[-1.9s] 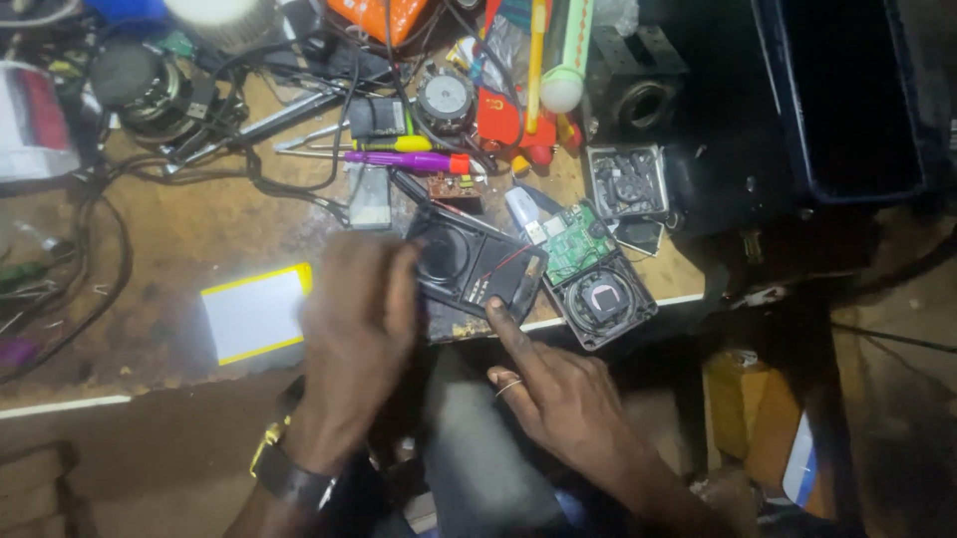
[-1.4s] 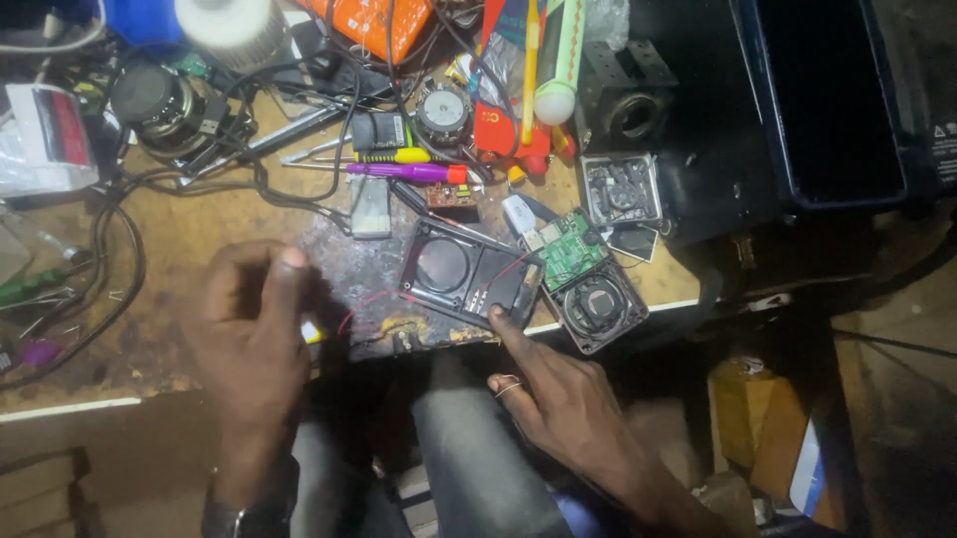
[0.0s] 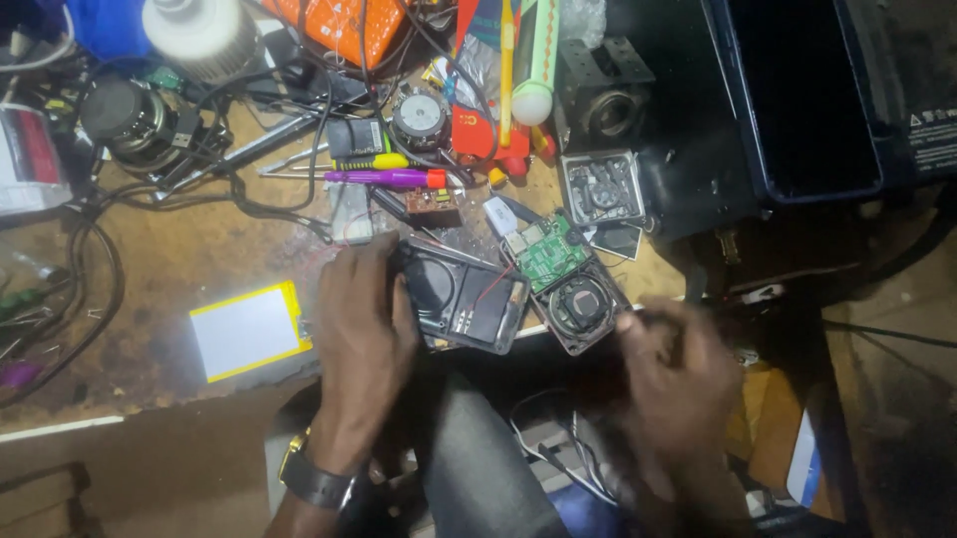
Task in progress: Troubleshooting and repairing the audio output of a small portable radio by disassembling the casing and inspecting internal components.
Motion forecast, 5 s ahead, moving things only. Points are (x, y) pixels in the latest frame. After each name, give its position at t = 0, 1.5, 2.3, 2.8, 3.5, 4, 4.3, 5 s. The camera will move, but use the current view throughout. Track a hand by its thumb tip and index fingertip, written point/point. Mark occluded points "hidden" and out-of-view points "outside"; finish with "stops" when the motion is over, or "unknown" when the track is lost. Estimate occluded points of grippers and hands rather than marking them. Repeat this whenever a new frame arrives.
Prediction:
red radio front half with keypad: (568, 281) (607, 281) (585, 283) (621, 292) (600, 286) (562, 275) (530, 250) (505, 257)
black radio back cover: (461, 299) (466, 268) (481, 269) (516, 298) (545, 311) (590, 296) (542, 290) (542, 290)
thin white power cable with stripped ends: (568, 448) (559, 436) (544, 406) (565, 445) (576, 388) (559, 392) (572, 434) (570, 430)
left hand: (396, 280)/(394, 238) (423, 316)/(394, 236) (453, 310)/(432, 318) (483, 310)/(471, 280) (530, 344)/(536, 297) (551, 346)/(539, 301) (528, 323)/(506, 268) (480, 321)/(463, 272)
right hand: (622, 329)/(631, 311) (609, 340)/(668, 329) (564, 341)/(618, 336) (595, 353)/(665, 360) (569, 341)/(630, 345) (524, 360)/(580, 336) (590, 305)/(607, 298) (585, 311)/(583, 295)

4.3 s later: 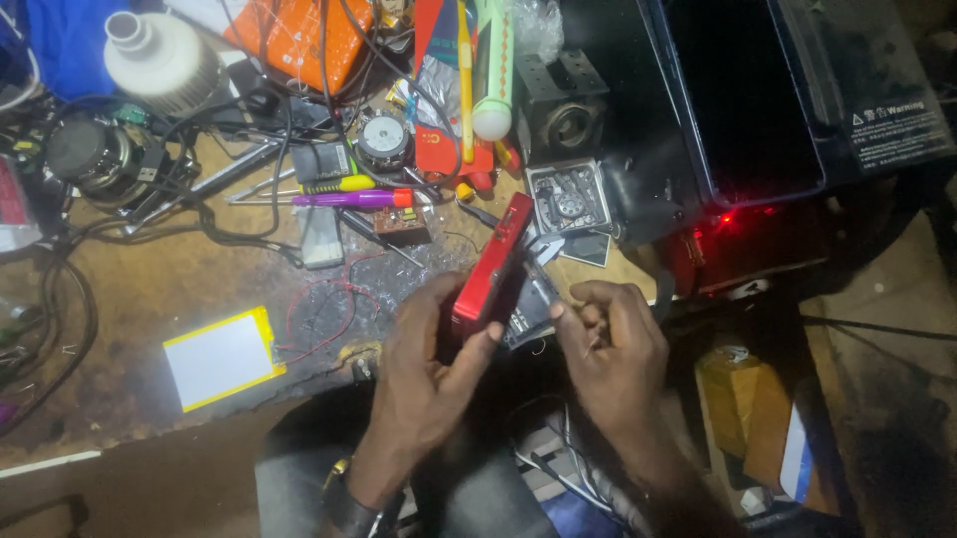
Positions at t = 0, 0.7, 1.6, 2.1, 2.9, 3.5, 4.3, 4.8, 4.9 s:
red radio front half with keypad: (492, 262) (468, 270) (473, 230) stops
thin white power cable with stripped ends: (546, 441) (546, 437) (549, 428) (548, 424) (548, 422) (553, 416) (566, 409) (565, 389) (566, 388)
left hand: (492, 333)/(470, 280) (446, 334)/(429, 286) (444, 263)/(428, 202) (436, 254)/(408, 190) (434, 253)/(407, 197) (451, 274)/(429, 249) (533, 350)/(535, 351) (546, 346)/(552, 327) (552, 346)/(557, 338)
right hand: (558, 312)/(575, 303) (556, 318)/(554, 302) (573, 303)/(573, 291) (566, 302)/(571, 290) (562, 316)/(566, 303) (559, 326)/(564, 314) (572, 336)/(561, 349) (574, 343)/(565, 343) (574, 348)/(566, 347)

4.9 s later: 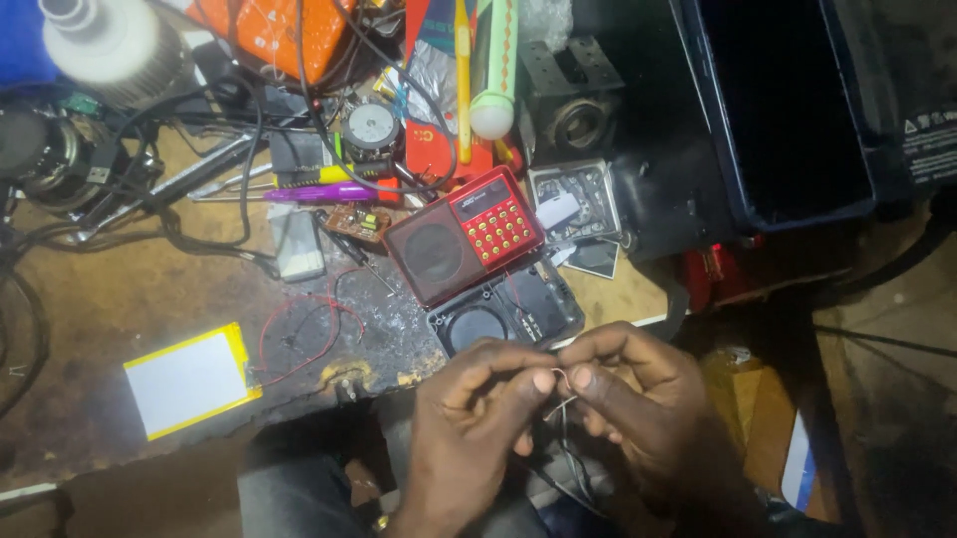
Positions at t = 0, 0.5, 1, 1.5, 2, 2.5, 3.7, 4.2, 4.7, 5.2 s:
thin white power cable with stripped ends: (565, 421) (534, 440) (553, 423) (546, 422) (546, 422) (541, 416) (532, 412) (531, 415) (521, 416) (519, 319)
left hand: (551, 376)/(556, 367) (523, 364)/(516, 396) (497, 334)/(497, 327) (514, 365)/(510, 331) (502, 372)/(511, 328) (506, 377)/(520, 320) (506, 377)/(516, 322) (506, 372)/(519, 318) (503, 369)/(514, 320) (502, 370)/(511, 318)
right hand: (574, 374)/(565, 370) (552, 402)/(547, 394) (551, 338)/(550, 327) (539, 342)/(538, 344) (542, 339)/(541, 339) (542, 335)/(537, 329) (538, 315)/(525, 314) (535, 315)/(527, 313) (538, 316)/(532, 310) (542, 319)/(537, 311)

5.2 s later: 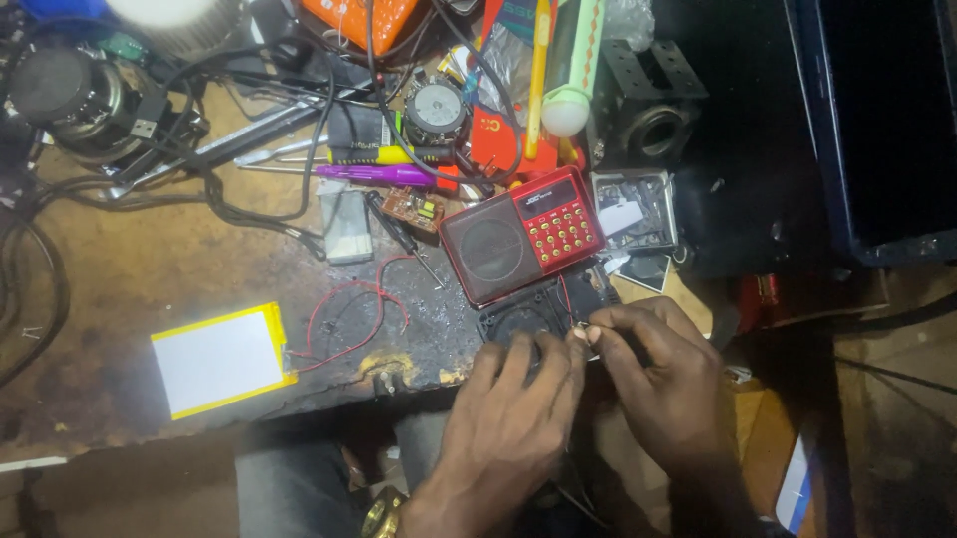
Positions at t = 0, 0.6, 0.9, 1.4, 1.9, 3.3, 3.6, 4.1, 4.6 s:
thin white power cable with stripped ends: (580, 332) (581, 327) (581, 327) (583, 327) (582, 326) (615, 435) (667, 438) (633, 411) (618, 420)
right hand: (602, 333)/(594, 324) (600, 332)/(593, 326) (598, 331)/(594, 323) (601, 331)/(594, 324) (599, 331)/(593, 325) (719, 419)/(709, 416) (749, 409)/(740, 407) (711, 341)/(710, 342) (735, 366)/(734, 375)

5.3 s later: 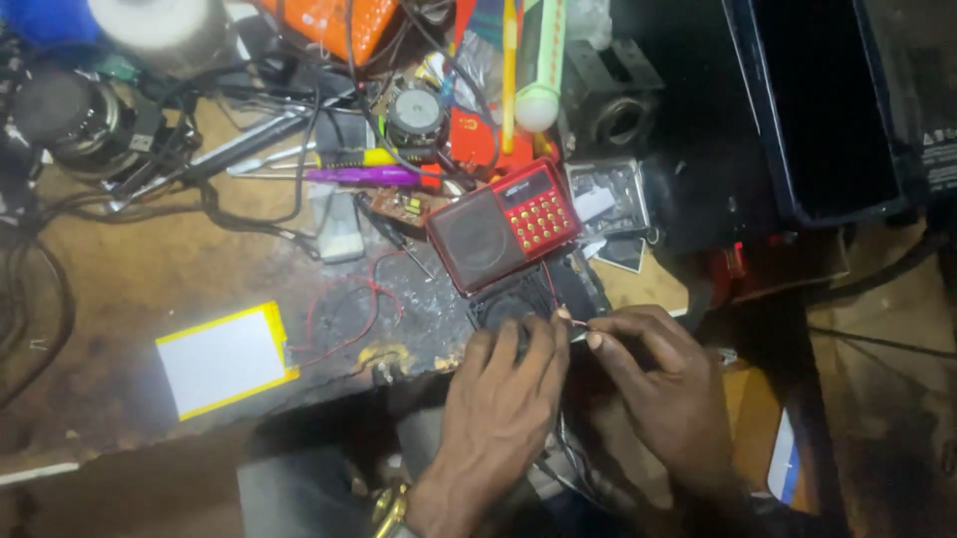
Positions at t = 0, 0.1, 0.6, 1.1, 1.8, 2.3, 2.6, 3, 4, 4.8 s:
thin white power cable with stripped ends: (562, 426) (558, 426) (552, 441) (546, 445) stops
right hand: (598, 340)/(593, 330) (602, 332)/(594, 323) (577, 318)/(570, 301) (573, 316)/(563, 299) (575, 322)/(562, 300) stops

